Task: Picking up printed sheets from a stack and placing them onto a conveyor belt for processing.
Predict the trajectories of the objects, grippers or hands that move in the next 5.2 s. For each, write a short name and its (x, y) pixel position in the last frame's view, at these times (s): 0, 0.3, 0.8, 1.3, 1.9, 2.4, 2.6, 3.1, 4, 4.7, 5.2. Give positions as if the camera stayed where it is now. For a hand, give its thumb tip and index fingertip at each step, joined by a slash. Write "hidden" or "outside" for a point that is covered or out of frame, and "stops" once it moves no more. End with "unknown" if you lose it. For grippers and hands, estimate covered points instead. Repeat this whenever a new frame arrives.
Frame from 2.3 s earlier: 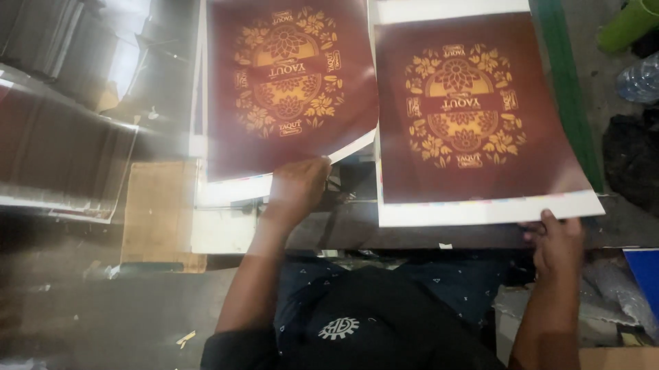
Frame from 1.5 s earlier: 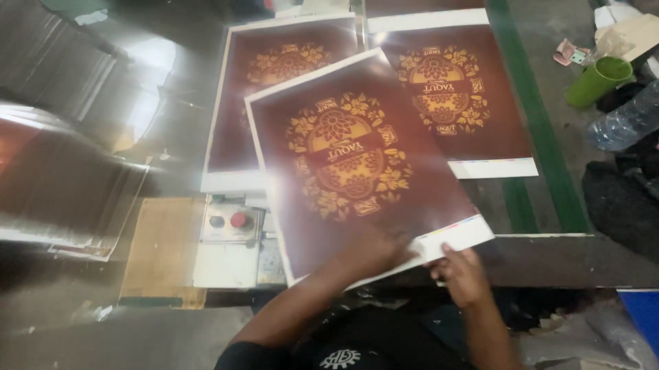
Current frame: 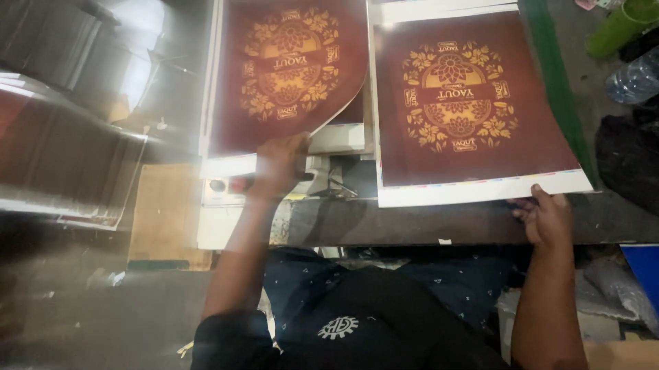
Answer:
maroon and gold printed sheet: (458, 96) (457, 56) (457, 56) (457, 56) (457, 56) (457, 56) (457, 56) (457, 56) hidden hidden hidden
maroon and gold printed sheet: (291, 65) (292, 77) (333, 114) (432, 119) (469, 133) (457, 81) (458, 39) (458, 39) (458, 39) hidden hidden
maroon and gold printed sheet: hidden outside outside outside (285, 45) (284, 56) (275, 58) (308, 90) (544, 64) (457, 63) (453, 9)
maroon and gold printed sheet: hidden hidden hidden hidden hidden hidden hidden (219, 90) outside (287, 76) (315, 107)
left hand: (311, 166)/(308, 142) (314, 166)/(315, 154) (414, 223)/(408, 208) (329, 147)/(313, 115) (298, 120)/(295, 126) (312, 154)/(304, 154) (308, 155)/(296, 151) (384, 193)/(388, 174) (316, 91)/(318, 78) (290, 157)/(290, 152) (378, 197)/(375, 187)
right hand: (535, 188)/(536, 179) (520, 202)/(530, 189) (423, 204)/(415, 199) (532, 219)/(538, 203) (565, 247)/(570, 234) (529, 167)/(527, 161) (525, 189)/(524, 180) (417, 210)/(413, 193) (620, 211)/(631, 199) (525, 145)/(526, 137) (414, 204)/(410, 186)

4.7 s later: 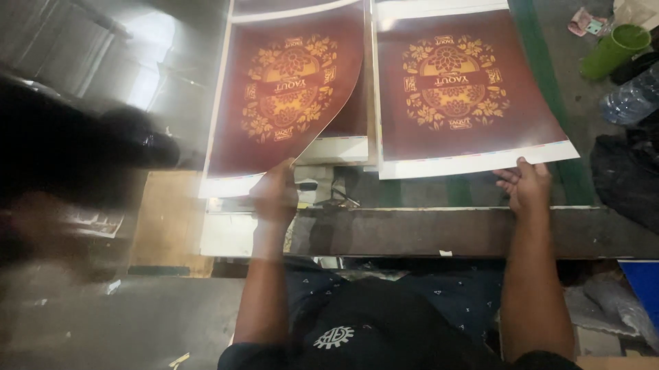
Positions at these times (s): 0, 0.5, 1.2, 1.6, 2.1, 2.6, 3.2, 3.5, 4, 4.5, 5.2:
maroon and gold printed sheet: (453, 80) (444, 29) (444, 29) hidden hidden hidden hidden hidden hidden hidden hidden
maroon and gold printed sheet: (290, 88) (315, 115) (457, 121) (466, 137) (450, 23) stops
maroon and gold printed sheet: hidden (278, 8) (278, 8) (300, 65) (291, 64) (294, 54) (390, 130) (457, 145) (468, 140) (453, 68) outside
maroon and gold printed sheet: hidden hidden hidden hidden hidden hidden (282, 67) (282, 67) (301, 77) (283, 77) (371, 105)
left hand: (291, 166)/(291, 161) (375, 206)/(373, 197) (330, 160)/(304, 126) (319, 161)/(309, 144) (308, 152)/(301, 152) (312, 137)/(319, 125) (350, 181)/(349, 172) (327, 178)/(313, 143) (307, 162)/(307, 163) (295, 160)/(298, 154) (388, 208)/(388, 188)
right hand: (521, 160)/(522, 153) (412, 216)/(408, 198) (549, 240)/(553, 227) (552, 257)/(554, 245) (532, 188)/(535, 179) (460, 217)/(456, 201) (486, 221)/(488, 213) (559, 255)/(569, 241) (552, 240)/(559, 229) (518, 155)/(531, 147) (443, 206)/(439, 204)

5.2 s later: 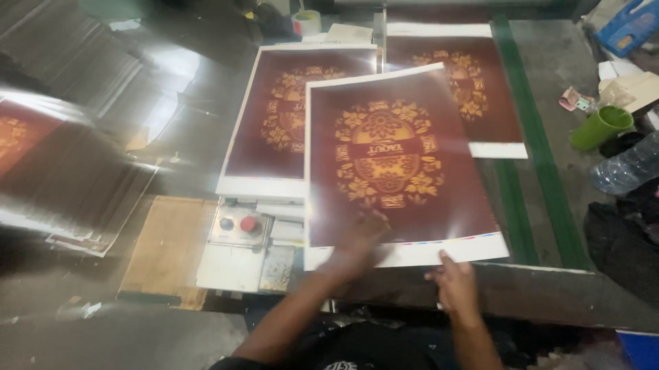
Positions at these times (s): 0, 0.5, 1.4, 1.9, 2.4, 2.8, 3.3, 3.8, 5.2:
maroon and gold printed sheet: (385, 154) (458, 181) (453, 132) (434, 96) (434, 96) (434, 96) hidden hidden hidden
maroon and gold printed sheet: (288, 108) (288, 108) (310, 113) (308, 107) (341, 170) (450, 182) (452, 166) (453, 108) (453, 108)
maroon and gold printed sheet: hidden hidden hidden hidden (290, 111) (290, 111) (318, 125) (316, 119) (470, 195)
left hand: (389, 248)/(390, 229) (338, 208)/(317, 170) (321, 191)/(313, 190) (318, 166)/(317, 169) (374, 234)/(371, 225) (327, 203)/(315, 171) (314, 192)/(309, 192) (306, 181)/(309, 177) (309, 189)/(312, 179)
right hand: (441, 251)/(437, 249) (541, 286)/(545, 278) (509, 211)/(515, 203) (427, 260)/(429, 240) (437, 245)/(436, 239) (549, 291)/(556, 277) (525, 246)/(533, 237) (492, 225)/(506, 216) (549, 302)/(557, 290)

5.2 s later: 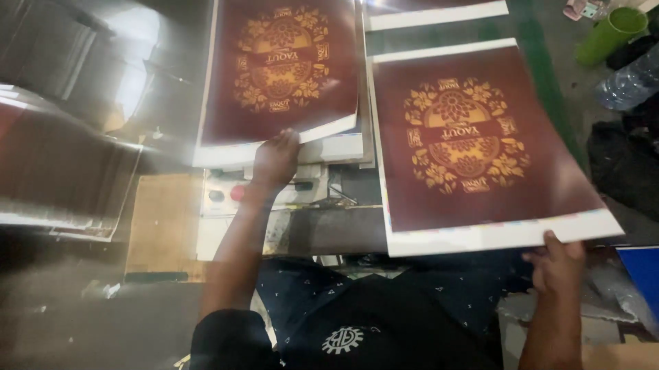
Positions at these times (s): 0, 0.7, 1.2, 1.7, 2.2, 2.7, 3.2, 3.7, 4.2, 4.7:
maroon and gold printed sheet: (460, 134) (419, 70) (419, 70) (419, 70) (419, 70) (419, 70) (419, 70) hidden hidden hidden
maroon and gold printed sheet: (281, 60) (268, 68) (340, 162) (426, 133) (463, 132) (450, 56) (438, 19) stops
maroon and gold printed sheet: hidden hidden (261, 67) (261, 67) (261, 67) (285, 59) (313, 113) (434, 145) (458, 119) (448, 51)
left hand: (294, 149)/(296, 138) (287, 141)/(289, 138) (404, 239)/(404, 219) (335, 174)/(324, 150) (335, 157)/(309, 121) (323, 156)/(309, 124) (368, 196)/(363, 189) (341, 158)/(337, 139) (332, 155)/(311, 128) (307, 134)/(305, 136)
right hand: (547, 234)/(556, 221) (485, 169)/(496, 162) (426, 214)/(419, 205) (519, 214)/(527, 202) (540, 220)/(551, 204) (506, 126)/(506, 122) (402, 215)/(400, 195) (521, 228)/(530, 215) (542, 216)/(546, 205) (508, 157)/(519, 146)

